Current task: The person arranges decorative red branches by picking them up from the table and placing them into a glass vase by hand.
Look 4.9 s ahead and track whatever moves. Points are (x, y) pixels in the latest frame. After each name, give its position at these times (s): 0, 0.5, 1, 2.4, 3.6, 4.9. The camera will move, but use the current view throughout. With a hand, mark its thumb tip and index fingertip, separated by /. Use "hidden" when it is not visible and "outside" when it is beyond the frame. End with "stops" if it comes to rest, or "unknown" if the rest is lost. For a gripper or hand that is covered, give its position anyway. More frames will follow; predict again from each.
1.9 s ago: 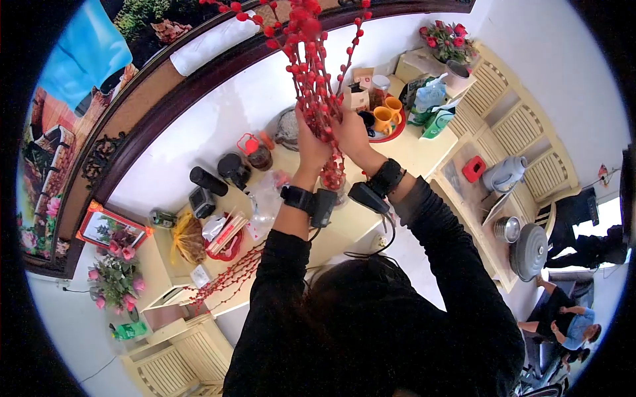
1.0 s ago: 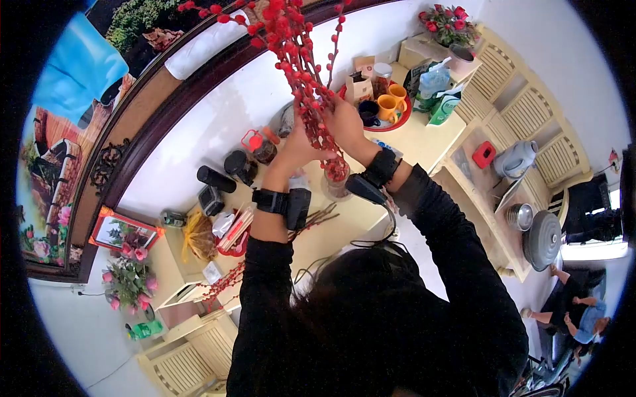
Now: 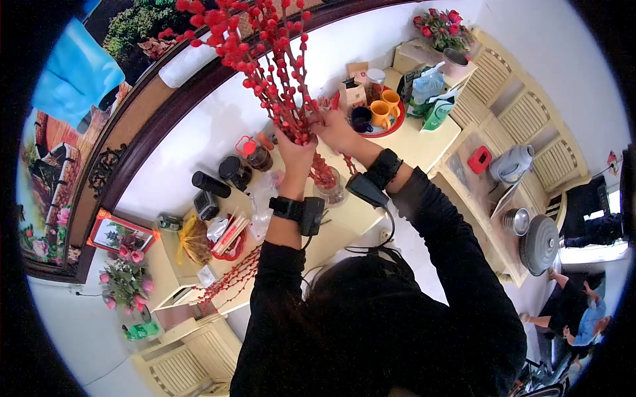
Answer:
bunch of red berry branches: (272, 84) (274, 86) (283, 91) (279, 62) (261, 99) (294, 86)
red berry branch: hidden hidden hidden (334, 56) (503, 141) (473, 118)
red berry branch: (306, 94) (310, 95) (333, 93) (343, 55) (503, 145) (475, 125)
left hand: (314, 131)/(287, 112) (309, 128)/(289, 116) (319, 129)/(296, 117) (318, 127)/(291, 112) (309, 148)/(292, 134) (304, 148)/(255, 125)
right hand: (313, 128)/(307, 120) (316, 127)/(310, 109) (339, 124)/(330, 112) (331, 113)/(333, 116) (507, 120)/(488, 116) (458, 109)/(435, 117)

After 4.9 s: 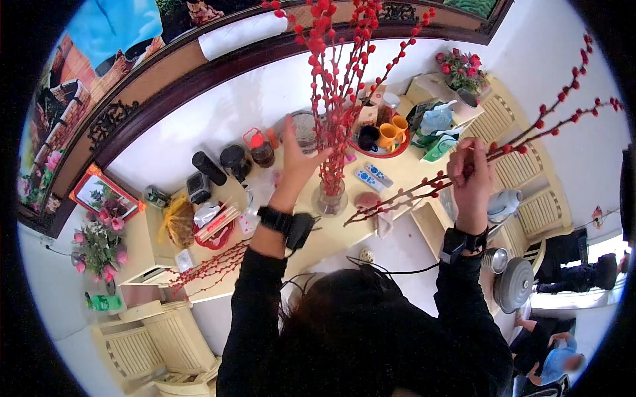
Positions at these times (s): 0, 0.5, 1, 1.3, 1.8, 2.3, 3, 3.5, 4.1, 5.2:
red berry branch: (492, 151) (390, 124) (345, 112) (268, 112) (213, 82) (221, 81) (279, 80) (301, 94) (304, 97) (305, 92)
red berry branch: (492, 157) (405, 117) (422, 96) (454, 113) (461, 111) (443, 106) (411, 96) (400, 86) (390, 88) (389, 85)
left hand: (329, 149)/(288, 115) (362, 197)/(361, 180) (341, 186)/(342, 182) (300, 166)/(305, 169) (283, 140)/(286, 145) (298, 146)/(300, 143) (316, 147)/(313, 148) (326, 158)/(322, 158) (324, 168)/(321, 170) (325, 175)/(320, 174)
right hand: (481, 141)/(462, 145) (371, 123)/(349, 143) (376, 121)/(357, 124) (431, 109)/(407, 129) (459, 95)/(435, 116) (421, 105)/(414, 124) (384, 113)/(387, 124) (377, 107)/(381, 120) (370, 107)/(374, 118) (372, 105)/(373, 119)

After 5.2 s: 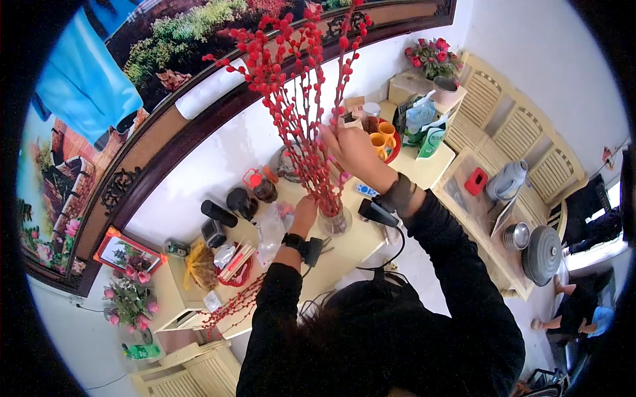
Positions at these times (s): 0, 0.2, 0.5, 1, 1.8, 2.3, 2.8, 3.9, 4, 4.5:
bunch of red berry branches: (296, 114) (296, 114) (295, 116) (295, 118) (295, 117) (295, 116) (296, 115) (312, 127) stops
red berry branch: (336, 107) (333, 109) (312, 119) (313, 118) (311, 121) (314, 121) (313, 119) hidden hidden hidden
left hand: (319, 199)/(315, 199) (319, 202)/(315, 197) (328, 205)/(314, 188) (327, 199)/(314, 186) (323, 196)/(316, 188) (323, 195)/(315, 187) (324, 197)/(317, 190) (226, 301)/(235, 302) (229, 310)/(234, 311) (266, 297)/(270, 299)
right hand: (323, 131)/(333, 142) (321, 130)/(328, 140) (309, 145)/(320, 153) (310, 149)/(319, 157) (308, 155)/(316, 153) (317, 156)/(319, 154) (315, 164)/(322, 163) (396, 218)/(399, 219) (388, 217)/(394, 225) (361, 242)/(362, 233)

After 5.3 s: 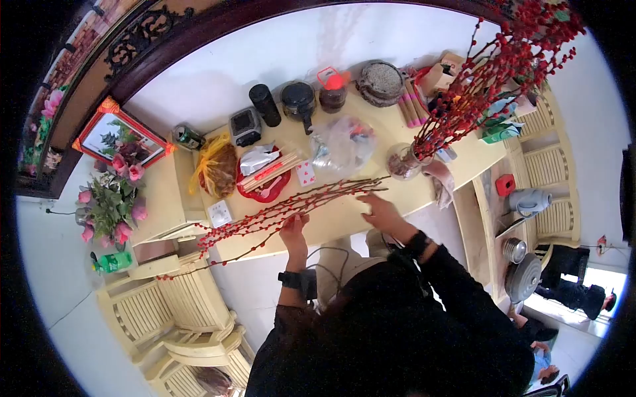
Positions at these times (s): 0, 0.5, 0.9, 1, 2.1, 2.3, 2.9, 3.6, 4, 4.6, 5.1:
bunch of red berry branches: (482, 84) (482, 84) (482, 84) (482, 84) (450, 28) (461, 33) (463, 36) (463, 47) (471, 49) (480, 54) (480, 51)
red berry branch: (270, 235) (316, 203) (472, 98) (482, 96) (573, 165) (567, 156) (523, 91) (505, 80) (505, 78) (529, 91) (544, 106)
left hand: (296, 216)/(300, 214) (335, 207)/(330, 194) (360, 192)/(356, 180) (368, 187)/(365, 175) (448, 135)/(432, 113) (457, 140)/(442, 115) (456, 141)/(444, 118) (456, 143)/(444, 120) (460, 144)/(448, 121) (458, 144)/(447, 117) (456, 140)/(444, 116)
right hand: (364, 216)/(359, 199) (345, 201)/(341, 195) (429, 187)/(426, 179) (450, 190)/(446, 184) (551, 160)/(552, 158) (547, 157)/(547, 156) (511, 132)/(513, 128) (493, 128)/(496, 118) (495, 129)/(495, 123) (507, 137)/(507, 133) (516, 148)/(520, 143)

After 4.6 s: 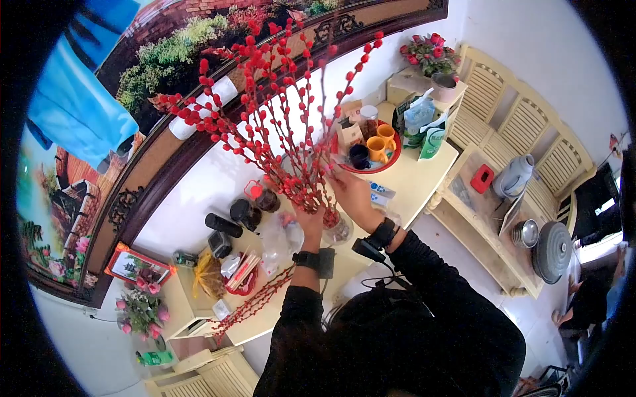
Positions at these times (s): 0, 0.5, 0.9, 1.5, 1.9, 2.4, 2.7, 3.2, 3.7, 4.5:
red berry branch: (323, 124) (344, 122) (345, 125) (329, 127) (323, 126) (322, 129) (335, 122) (383, 114) (373, 103) (360, 109)
left hand: (322, 205)/(299, 190) (322, 201)/(301, 189) (322, 202)/(301, 190) (322, 202)/(302, 190) (322, 205)/(300, 191) (322, 204)/(303, 191) (324, 207)/(300, 192) (319, 216)/(295, 206) (324, 221)/(313, 211) (329, 223)/(321, 212)
right hand: (333, 179)/(335, 174) (345, 182)/(347, 175) (343, 174)/(347, 170) (333, 177)/(337, 173) (335, 169)/(335, 162) (328, 173)/(331, 166) (327, 177)/(332, 169) (340, 175)/(348, 172) (335, 183)/(341, 178) (332, 192)/(336, 186)

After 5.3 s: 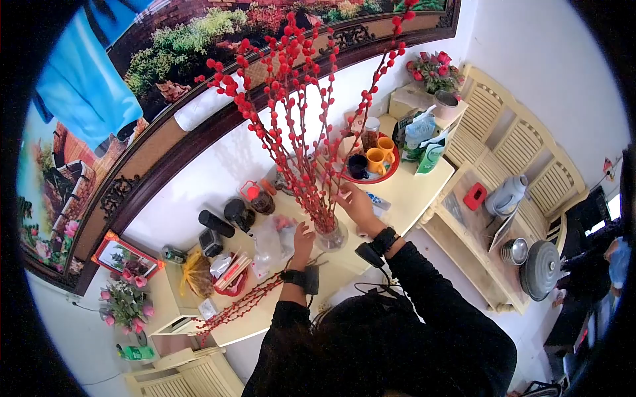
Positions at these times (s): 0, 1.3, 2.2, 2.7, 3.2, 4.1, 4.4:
red berry branch: (366, 111) (351, 121) stops
red berry branch: hidden (240, 307) (256, 308) (247, 315) (243, 317) (212, 328) (204, 330)
red berry branch: hidden hidden (257, 295) (255, 297) (250, 300) (244, 297) (239, 294)
left hand: (312, 231)/(303, 222) (229, 314)/(229, 311) (256, 303)/(259, 303) (252, 308)/(255, 308) (249, 310)/(252, 308) (242, 314)/(242, 311) (237, 318)/(238, 316)
right hand: (336, 198)/(343, 180) (340, 215)/(346, 197) (281, 278)/(281, 276) (261, 289)/(261, 288) (260, 294)/(260, 292) (269, 288)/(266, 285) (275, 281)/(270, 278)

